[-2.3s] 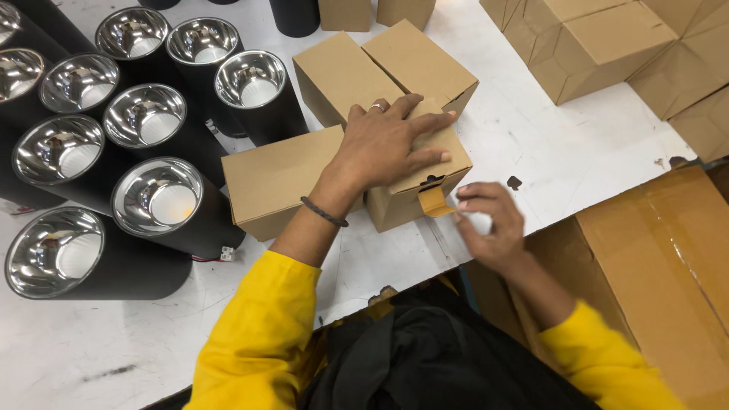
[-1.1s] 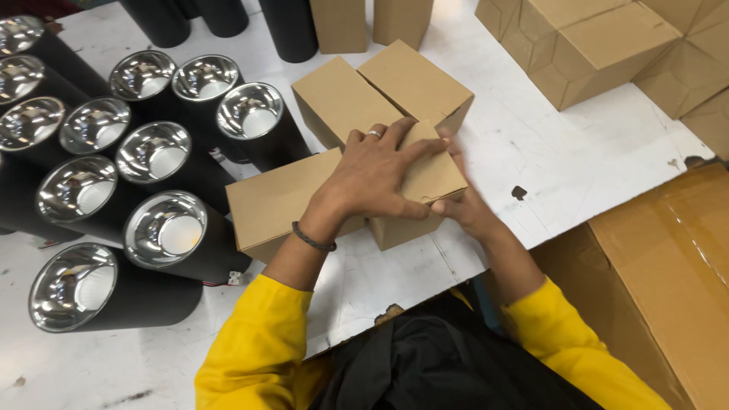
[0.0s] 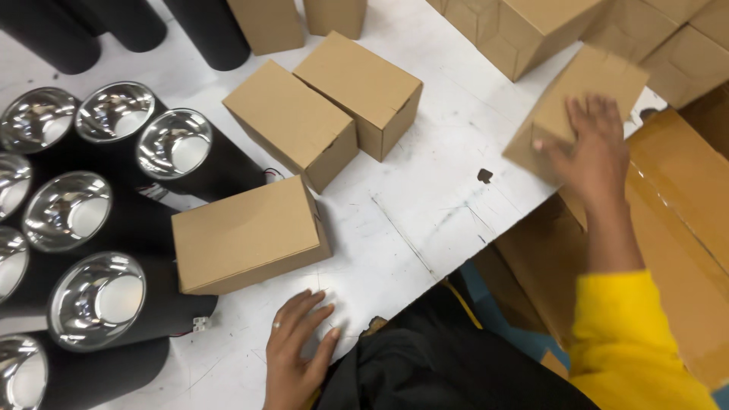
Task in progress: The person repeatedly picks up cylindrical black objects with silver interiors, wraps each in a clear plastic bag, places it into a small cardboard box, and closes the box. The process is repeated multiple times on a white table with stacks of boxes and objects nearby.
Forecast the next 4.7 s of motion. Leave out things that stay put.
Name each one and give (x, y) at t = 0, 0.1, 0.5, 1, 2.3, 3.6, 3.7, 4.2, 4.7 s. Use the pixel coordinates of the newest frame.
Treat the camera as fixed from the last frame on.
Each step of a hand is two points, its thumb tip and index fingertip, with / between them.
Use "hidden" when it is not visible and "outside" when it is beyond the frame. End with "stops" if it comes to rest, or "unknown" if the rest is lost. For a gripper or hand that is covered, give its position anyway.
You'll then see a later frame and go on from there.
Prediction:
small brown cardboard box: (575, 112) (588, 86) (594, 54) (585, 54) (477, 258) stops
small brown cardboard box: (362, 89) (362, 89) (362, 89) (362, 89) (358, 310) (252, 361) (251, 359) (274, 372) (285, 365)
left hand: (335, 328)/(330, 307) (335, 331)/(330, 311) (338, 322)/(335, 307) (341, 324)/(335, 310) outside/(286, 339) outside/(256, 362) outside/(258, 363) outside/(274, 352) (322, 378)/(276, 287)
right hand: (537, 146)/(572, 98) (546, 116)/(585, 69) (546, 79)/(585, 29) (535, 83)/(575, 28) (376, 333)/(348, 283) (308, 309)/(275, 240) (306, 297)/(277, 243) (365, 350)/(343, 294) (355, 368)/(355, 372)

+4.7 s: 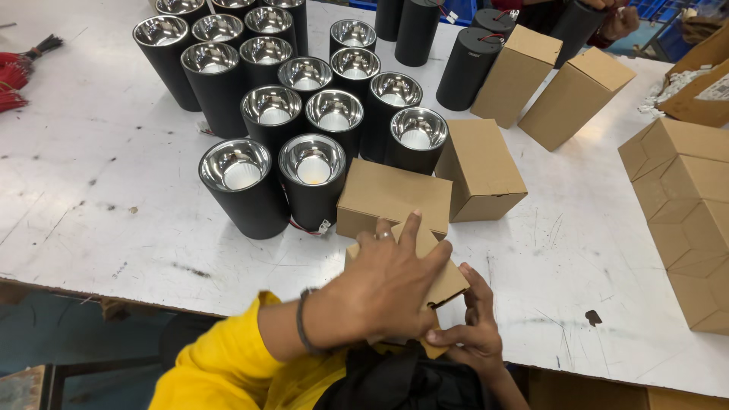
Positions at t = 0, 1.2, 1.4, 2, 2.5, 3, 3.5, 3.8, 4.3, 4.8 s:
small brown cardboard box: (416, 285) (430, 246) (416, 253) (436, 259) (457, 255) (502, 300) (489, 259) stops
clear plastic bag: hidden (419, 265) (422, 267) (431, 272) (447, 274) (500, 305) (590, 408) (431, 337) (380, 333) (423, 341)
left hand: (425, 315)/(439, 238) (402, 294)/(408, 251) (392, 319)/(383, 261) (420, 314)/(382, 280) (436, 315)/(397, 272) (446, 327)/(439, 320) (437, 357)/(406, 272) (438, 350)/(433, 305) (348, 285)/(361, 266) (346, 275)/(356, 296)
right hand: (425, 340)/(429, 340) (469, 246)/(479, 226) (445, 237)/(446, 182) (518, 233)/(505, 187) (567, 248)/(562, 249) (516, 325)/(493, 286) (570, 364)/(553, 369) (467, 318)/(490, 283) (468, 359)/(451, 303) (465, 354)/(469, 329)

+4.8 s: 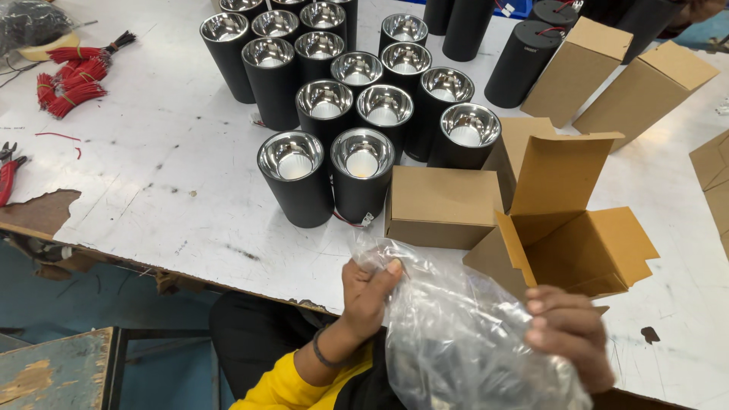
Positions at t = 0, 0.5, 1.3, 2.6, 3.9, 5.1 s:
clear plastic bag: (473, 336) (476, 317) (368, 296) (522, 326) (527, 377) (450, 318)
black cylindrical lamp with silver reflector: (295, 177) (295, 177) (295, 177) (320, 224) (443, 271) (455, 306)
left hand: (396, 265)/(404, 287) (400, 262)/(398, 280) (338, 269)/(341, 272) (266, 203)/(306, 191) (421, 360)/(440, 346) (402, 345)/(407, 262)
right hand: (519, 352)/(524, 328) (454, 353)/(463, 314) (399, 330)/(412, 283) (505, 296)/(466, 280) (545, 295)/(540, 294) (513, 307)/(520, 274)

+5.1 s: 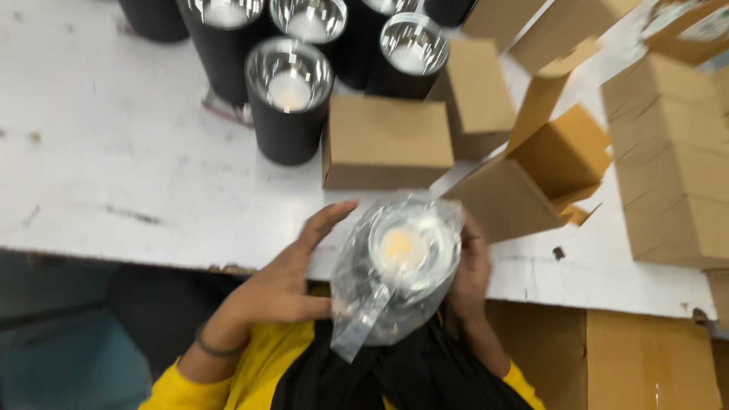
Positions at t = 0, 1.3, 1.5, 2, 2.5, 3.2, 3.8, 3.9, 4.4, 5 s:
clear plastic bag: (394, 271) (401, 237) (428, 244) (435, 261) (457, 238) (460, 237) (451, 233) (458, 233) (437, 238) (446, 237)
black cylindrical lamp with silver reflector: (401, 260) (406, 232) (432, 241) (438, 259) (442, 233) (459, 234) (448, 232) (454, 232) (430, 234) (444, 240)
left hand: (342, 305)/(343, 212) (392, 282)/(387, 210) (421, 269)/(395, 191) (425, 245)/(426, 209) (332, 252)/(352, 177) (405, 237)/(441, 203) (354, 204)/(439, 202) (357, 208)/(417, 213) (353, 269)/(398, 142) (429, 269)/(442, 207)
right hand: (456, 252)/(460, 216) (383, 288)/(406, 231) (441, 310)/(463, 212) (455, 258)/(450, 198) (535, 279)/(537, 253) (440, 292)/(516, 185) (440, 285)/(523, 186) (439, 287)/(529, 190) (432, 297)/(500, 192) (419, 296)/(477, 168)

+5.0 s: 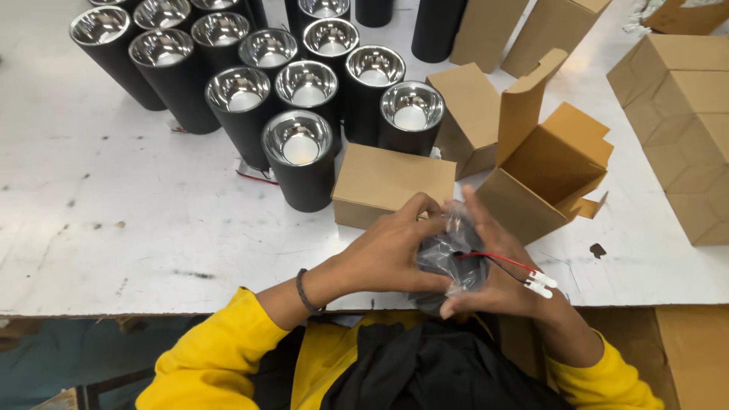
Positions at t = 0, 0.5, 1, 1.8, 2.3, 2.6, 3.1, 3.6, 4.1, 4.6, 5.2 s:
small brown cardboard box: (538, 184) (538, 184) (538, 184) (538, 184) (538, 184) (538, 184) (538, 184) (525, 183) (540, 231) (539, 217) (548, 207)
clear plastic bag: (453, 256) (428, 264) (404, 239) (426, 235) (436, 278) (495, 279) outside (726, 130) (588, 217) (545, 215) (545, 207)
black cylindrical lamp with silver reflector: (451, 260) (435, 269) (423, 239) (430, 240) (442, 281) (496, 280) outside (727, 137) (589, 218) (545, 217) (546, 208)
left hand: (444, 288)/(446, 229) (436, 270)/(447, 250) (449, 302)/(450, 291) (425, 286)/(420, 275) (394, 266)/(397, 234) (464, 223)/(475, 173) (612, 264)/(629, 214) (526, 139)/(495, 100) (522, 185)/(524, 142) (503, 190)/(521, 154) (506, 183)/(521, 146)
right hand: (441, 317)/(468, 188) (426, 275)/(416, 219) (430, 275)/(403, 252) (417, 289)/(405, 267) (470, 321)/(407, 266) (529, 303)/(514, 232) outside (698, 211)/outside (591, 262)/(571, 185) (560, 248)/(539, 199) (547, 222)/(542, 204)

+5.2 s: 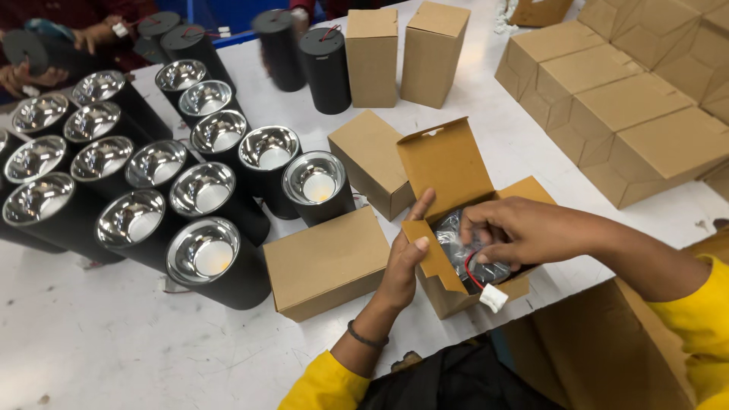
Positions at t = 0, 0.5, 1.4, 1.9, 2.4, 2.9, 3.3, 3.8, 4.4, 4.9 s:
small brown cardboard box: (469, 253) (471, 261) (481, 269) (474, 272) (469, 273) (473, 274) (470, 266) (476, 262) (461, 255) (470, 267)
clear plastic bag: (470, 247) (469, 255) (479, 264) (477, 269) (465, 271) (484, 272) (471, 259) (489, 264) (474, 262) (480, 279)
black cylindrical lamp with silver reflector: (470, 251) (470, 258) (480, 267) (478, 272) (467, 274) (484, 274) (474, 264) (489, 267) (474, 264) (480, 280)
left hand: (423, 243)/(431, 195) (419, 231)/(441, 193) (411, 234)/(438, 195) (412, 239)/(434, 202) (447, 330)/(392, 219) (492, 325)/(436, 259) (489, 315)/(428, 256) (486, 311)/(474, 269) (452, 249)/(452, 234) (461, 298)/(454, 236)
right hand: (478, 262)/(469, 243) (472, 249)/(479, 236) (461, 220)/(465, 219) (458, 233)/(459, 226) (448, 258)/(435, 237) (444, 245)/(430, 217) (496, 283)/(458, 189) (498, 278)/(463, 197) (469, 296)/(544, 230) (481, 309)/(577, 234)

